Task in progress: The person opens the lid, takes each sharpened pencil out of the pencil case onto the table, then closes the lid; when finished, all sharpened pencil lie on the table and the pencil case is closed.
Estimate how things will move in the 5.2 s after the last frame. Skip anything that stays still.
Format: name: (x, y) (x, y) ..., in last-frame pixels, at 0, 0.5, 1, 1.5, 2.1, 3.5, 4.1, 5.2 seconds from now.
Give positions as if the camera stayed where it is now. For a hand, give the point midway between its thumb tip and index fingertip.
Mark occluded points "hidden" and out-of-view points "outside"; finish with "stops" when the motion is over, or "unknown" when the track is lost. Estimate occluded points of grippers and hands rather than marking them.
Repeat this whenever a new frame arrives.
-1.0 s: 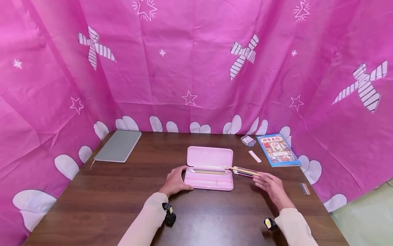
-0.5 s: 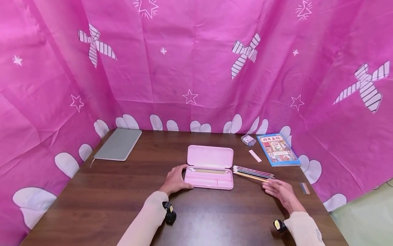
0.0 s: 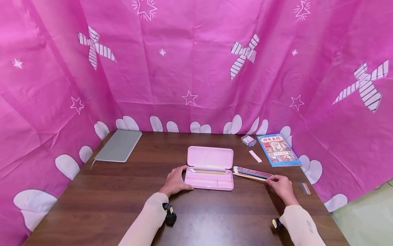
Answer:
yellow pencil: (209, 172) (209, 172) (209, 172) (209, 172) (208, 177) (216, 171) (245, 176) (251, 178)
right hand: (259, 180) (259, 180) (257, 178) (214, 177) (212, 176) (222, 169) (250, 177) (257, 179)

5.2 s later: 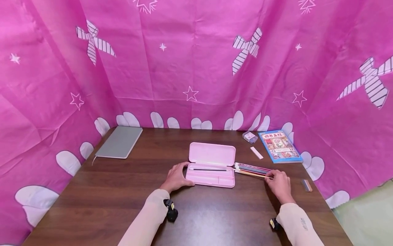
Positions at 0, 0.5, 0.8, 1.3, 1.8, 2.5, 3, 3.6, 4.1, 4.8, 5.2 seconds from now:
dark blue pencil: (208, 169) (208, 169) (208, 169) (208, 173) (213, 170) (219, 166) (239, 168) (256, 177) (258, 178) (256, 177) (253, 176)
right hand: (258, 176) (248, 172) (219, 171) (212, 176) (212, 176) (225, 162) (248, 170) (263, 179) (260, 180) (257, 177) (248, 170)

